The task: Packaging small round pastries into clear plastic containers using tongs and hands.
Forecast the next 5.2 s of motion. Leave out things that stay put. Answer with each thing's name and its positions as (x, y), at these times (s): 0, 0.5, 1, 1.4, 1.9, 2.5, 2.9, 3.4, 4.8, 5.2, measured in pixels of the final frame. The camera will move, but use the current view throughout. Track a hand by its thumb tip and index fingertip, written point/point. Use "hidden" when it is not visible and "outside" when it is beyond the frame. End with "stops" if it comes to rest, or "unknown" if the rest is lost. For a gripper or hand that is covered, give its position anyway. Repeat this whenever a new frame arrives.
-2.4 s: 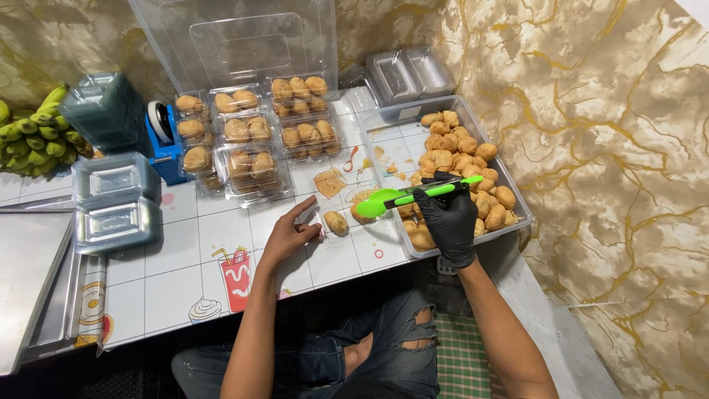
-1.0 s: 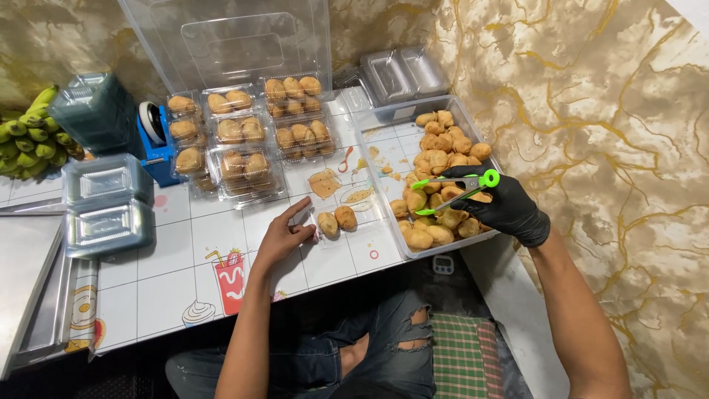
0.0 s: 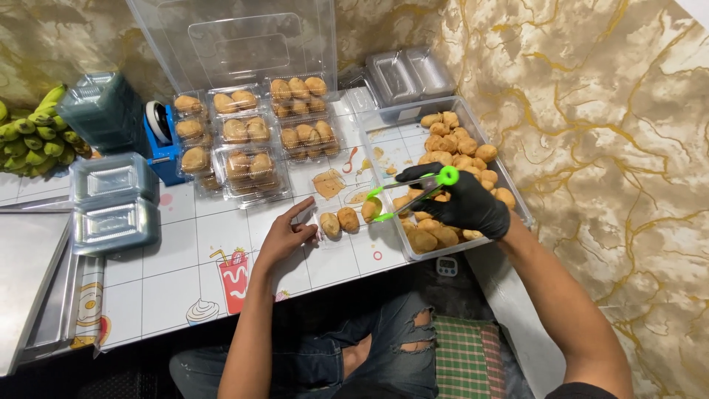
green-tipped metal tongs: (411, 194) (372, 204) (422, 136) (404, 124) (375, 120) (370, 123) (380, 126) stops
clear plastic clamshell container: (347, 218) (346, 218) (346, 218) (345, 218) (345, 218) (344, 219) (340, 221) (333, 224) stops
small round golden pastry: (371, 208) (364, 216) (350, 224) stops
left hand: (315, 229)/(313, 199) (313, 228)/(312, 199) (313, 229)/(312, 199) (313, 229)/(311, 199) (313, 230)/(311, 199) (312, 230)/(310, 200) (309, 230)/(307, 200) (301, 237)/(300, 206) (295, 235)/(294, 206) (295, 237)/(285, 202)
right hand: (402, 203)/(403, 172) (377, 216)/(360, 193) (408, 149)/(417, 122) (388, 118)/(414, 106) (366, 114)/(390, 106) (362, 115)/(376, 110) (361, 183)/(358, 180) (364, 209)/(359, 193) (367, 202)/(358, 189) (367, 203)/(365, 191)

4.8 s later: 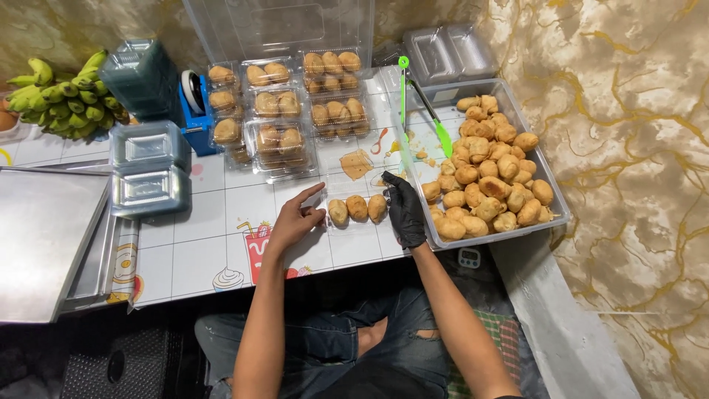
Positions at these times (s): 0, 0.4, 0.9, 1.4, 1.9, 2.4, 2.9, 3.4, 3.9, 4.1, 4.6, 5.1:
small round golden pastry: (338, 212) (338, 212) (338, 212) (339, 213) (338, 215) (333, 204) (344, 198) stops
small round golden pastry: (357, 207) (357, 207) (357, 207) (358, 209) (355, 207) (351, 201) (361, 192) stops
left hand: (321, 214)/(322, 184) (321, 215)/(313, 180) (323, 214)/(326, 199) (331, 214)/(324, 203) (335, 219)/(321, 191) (329, 208)/(315, 192) (275, 188)/(275, 183) (185, 127)/(185, 130) (194, 120)/(194, 129) (195, 118)/(191, 128) (189, 115)/(179, 126) (194, 135)/(198, 146)
right hand: (395, 186)/(386, 172) (395, 186)/(393, 174) (402, 191)/(401, 171) (371, 199)/(374, 186) (371, 195)/(383, 175) (366, 197)/(368, 186) (365, 207)/(358, 197) stops

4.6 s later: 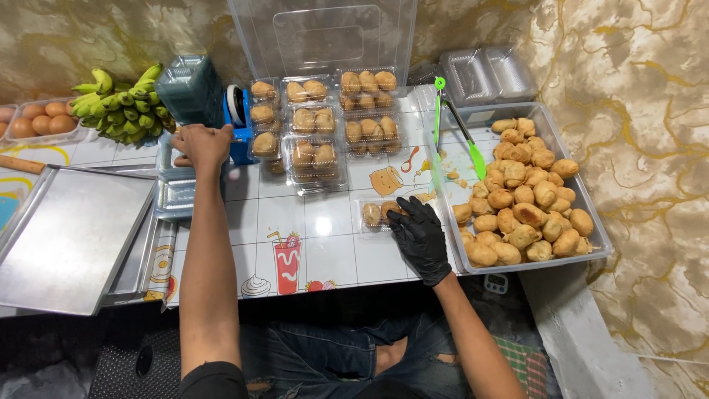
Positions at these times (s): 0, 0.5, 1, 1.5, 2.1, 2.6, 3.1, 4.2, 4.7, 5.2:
left hand: (230, 126)/(220, 136) (233, 144)/(236, 155) (235, 146)/(240, 158) (235, 151)/(239, 166) (237, 151)/(245, 161) (236, 152)/(247, 160) (238, 155)/(248, 162) (236, 147)/(253, 162) (236, 148)/(251, 168) (242, 138)/(247, 157)

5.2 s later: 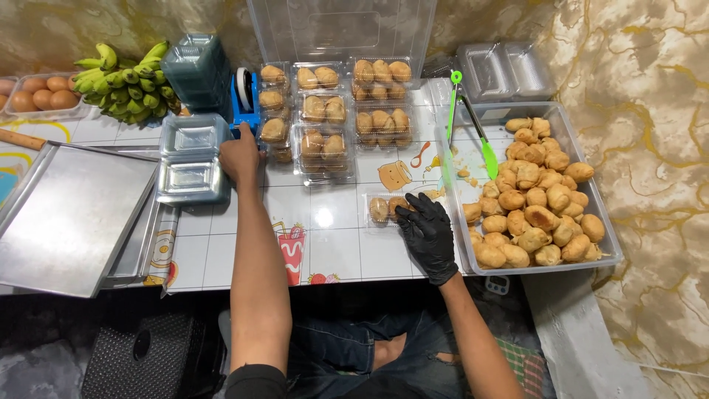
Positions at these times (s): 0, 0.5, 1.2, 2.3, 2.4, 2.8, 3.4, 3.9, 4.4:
small round golden pastry: (379, 209) (379, 209) (379, 209) (384, 208) (384, 207) (383, 208) (382, 222) (380, 233) (382, 231)
small round golden pastry: (397, 205) (397, 205) (397, 205) (398, 202) (398, 202) (398, 206) (399, 213) (393, 220) (383, 210)
small round golden pastry: hidden hidden hidden hidden hidden hidden (418, 210) (411, 211) (386, 190)
left hand: (249, 125)/(253, 144) (243, 126)/(259, 147) (247, 142)/(255, 151) (394, 213)/(392, 188) (394, 213)/(392, 188) (395, 214)/(395, 192) (399, 222)/(413, 181) (401, 234)/(381, 209) (393, 219)/(383, 198)
right hand: (400, 218)/(396, 208) (400, 218)/(396, 208) (400, 218)/(396, 207) (400, 217)/(399, 207) (401, 211)/(401, 199) (394, 190)/(390, 181) (422, 181)/(424, 174) (431, 183)/(433, 174) (424, 184)/(427, 175)

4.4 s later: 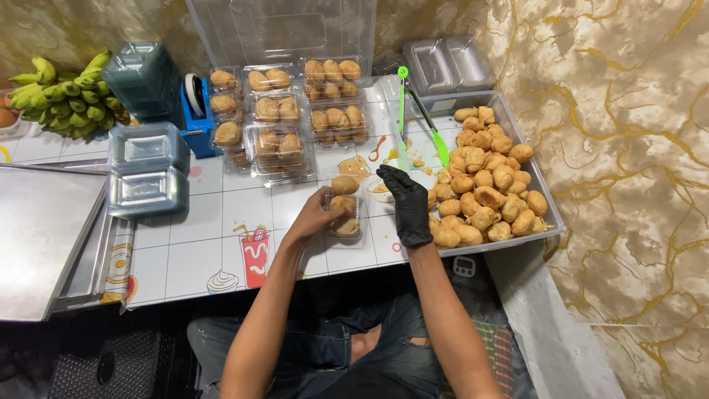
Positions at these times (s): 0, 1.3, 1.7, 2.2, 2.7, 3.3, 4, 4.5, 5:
small round golden pastry: (343, 205) (339, 200) (336, 200) (333, 199) (330, 199) (331, 201) (332, 200) (336, 201) (338, 203)
small round golden pastry: (345, 185) (331, 185) (330, 185) (329, 181) (325, 183) (328, 183) (330, 184) (336, 183) (339, 185)
left hand: (352, 212)/(344, 193) (353, 202)/(323, 180) (358, 200)/(320, 180) (352, 198)/(320, 176) (351, 200)/(319, 175) (351, 205)/(323, 181) (351, 204)/(324, 179) (344, 196)/(326, 173) (347, 199)/(330, 173)
right hand: (380, 175)/(382, 167) (358, 187)/(366, 181) (356, 188)/(363, 182) (364, 187)/(370, 182) (370, 187)/(372, 183) (349, 196)/(354, 195) (351, 197)/(352, 195) (353, 199)/(355, 198) (352, 199)/(354, 202)

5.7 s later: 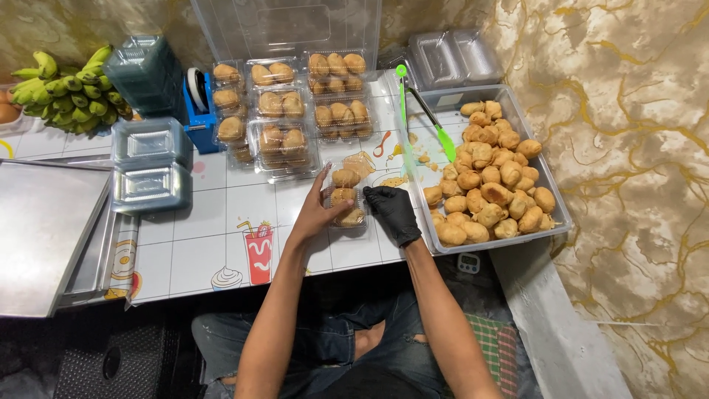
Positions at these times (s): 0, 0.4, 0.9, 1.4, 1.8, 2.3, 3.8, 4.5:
clear plastic clamshell container: (347, 198) (346, 198) (347, 198) (346, 198) (345, 199) (350, 215) (347, 104) (344, 101)
small round golden pastry: (350, 217) (349, 217) (350, 217) (349, 216) (349, 218) (343, 232) (329, 107) (326, 103)
small round golden pastry: (343, 197) (343, 197) (343, 196) (343, 197) (342, 198) (352, 215) (347, 103) (344, 99)
small round golden pastry: (345, 178) (344, 179) (345, 179) (345, 178) (344, 179) (358, 198) (366, 101) (363, 98)
left hand: (354, 205)/(329, 163) (354, 205)/(329, 163) (350, 202)/(328, 163) (352, 201)/(327, 163) (352, 203)/(328, 163) (351, 205)/(353, 182) (325, 211)/(328, 206) (324, 210)/(328, 206)
right hand: (361, 190)/(362, 197) (365, 191)/(365, 203) (364, 199)/(364, 205) (363, 199)/(362, 203) (362, 201)/(362, 205) (359, 216)/(363, 216) (347, 107)/(345, 121) (347, 107)/(344, 119)

